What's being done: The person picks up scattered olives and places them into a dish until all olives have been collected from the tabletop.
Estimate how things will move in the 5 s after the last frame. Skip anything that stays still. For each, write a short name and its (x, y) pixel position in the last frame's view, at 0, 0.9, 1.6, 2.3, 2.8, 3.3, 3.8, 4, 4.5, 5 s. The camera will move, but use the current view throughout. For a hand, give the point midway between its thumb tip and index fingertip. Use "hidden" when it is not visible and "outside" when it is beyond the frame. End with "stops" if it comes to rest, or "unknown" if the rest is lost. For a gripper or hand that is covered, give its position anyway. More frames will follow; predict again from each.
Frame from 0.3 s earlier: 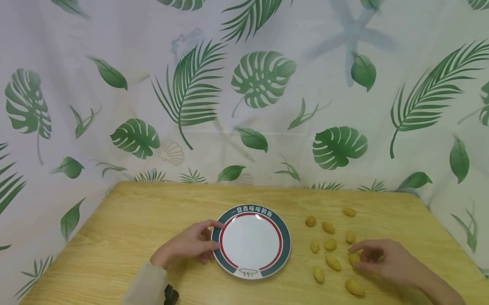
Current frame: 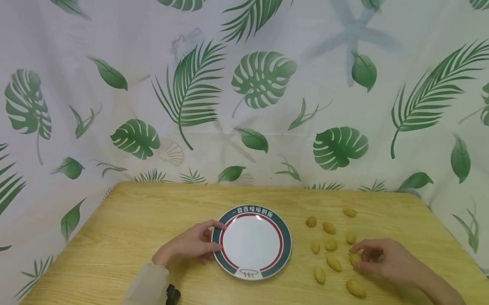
yellow-green olive: (355, 259) (343, 246) (324, 235) (302, 232) (287, 232) (276, 232) (266, 232) (261, 232) (253, 232) (246, 234)
right hand: (351, 251) (341, 236) (323, 227) (303, 226) (290, 227) (279, 227) (269, 226) (265, 227) (258, 227) (251, 229)

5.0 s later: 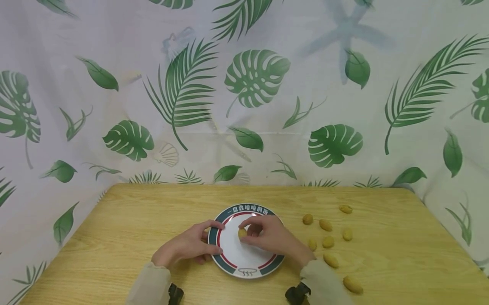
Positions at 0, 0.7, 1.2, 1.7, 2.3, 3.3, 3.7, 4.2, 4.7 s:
right hand: (248, 228) (246, 230) (246, 229) (250, 227) (260, 224) (274, 221) (285, 221) (297, 220) (310, 219)

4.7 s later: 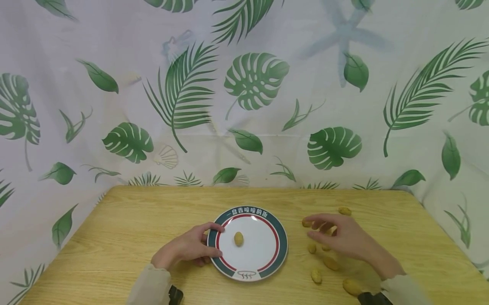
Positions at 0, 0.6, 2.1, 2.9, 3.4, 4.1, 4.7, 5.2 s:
yellow-green olive: (347, 236) (347, 236) (347, 236) (344, 236) (343, 236) (337, 233) (325, 228) (313, 227)
right hand: (309, 221) (323, 221) (346, 229) (340, 229) (339, 231) (334, 226) (324, 220) (312, 220)

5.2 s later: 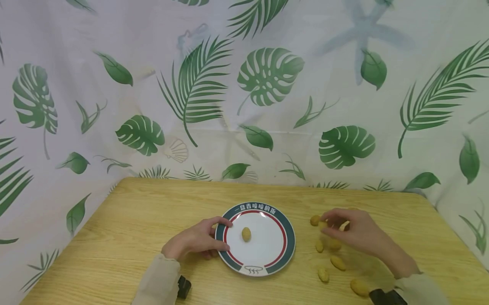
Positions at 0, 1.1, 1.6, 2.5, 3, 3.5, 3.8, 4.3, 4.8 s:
yellow-green olive: (323, 226) (298, 229) (285, 233) (272, 239) (264, 243) (260, 247) (258, 248) stops
right hand: (321, 219) (300, 224) (287, 227) (275, 233) (269, 237) (264, 241) stops

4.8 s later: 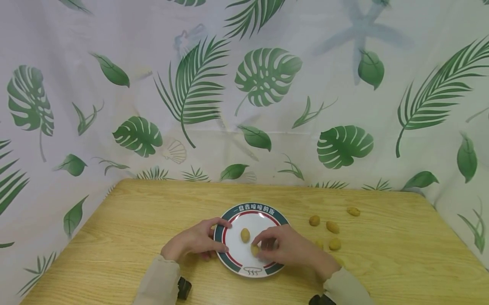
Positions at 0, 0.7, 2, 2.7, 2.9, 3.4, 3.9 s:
right hand: (261, 243) (270, 239) (297, 231) (315, 233) (321, 234) (335, 238) (344, 251)

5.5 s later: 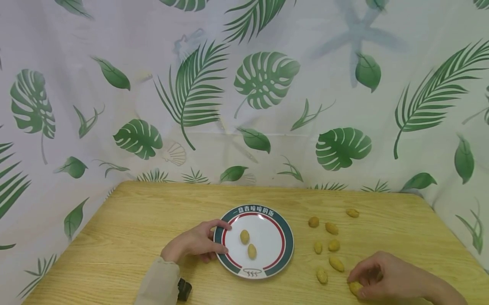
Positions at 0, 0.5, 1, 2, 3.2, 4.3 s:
yellow-green olive: (356, 288) (355, 284) (347, 272) (324, 240) (300, 229) (280, 231)
right hand: (354, 274) (352, 269) (344, 258) (324, 232) (302, 223) (283, 226)

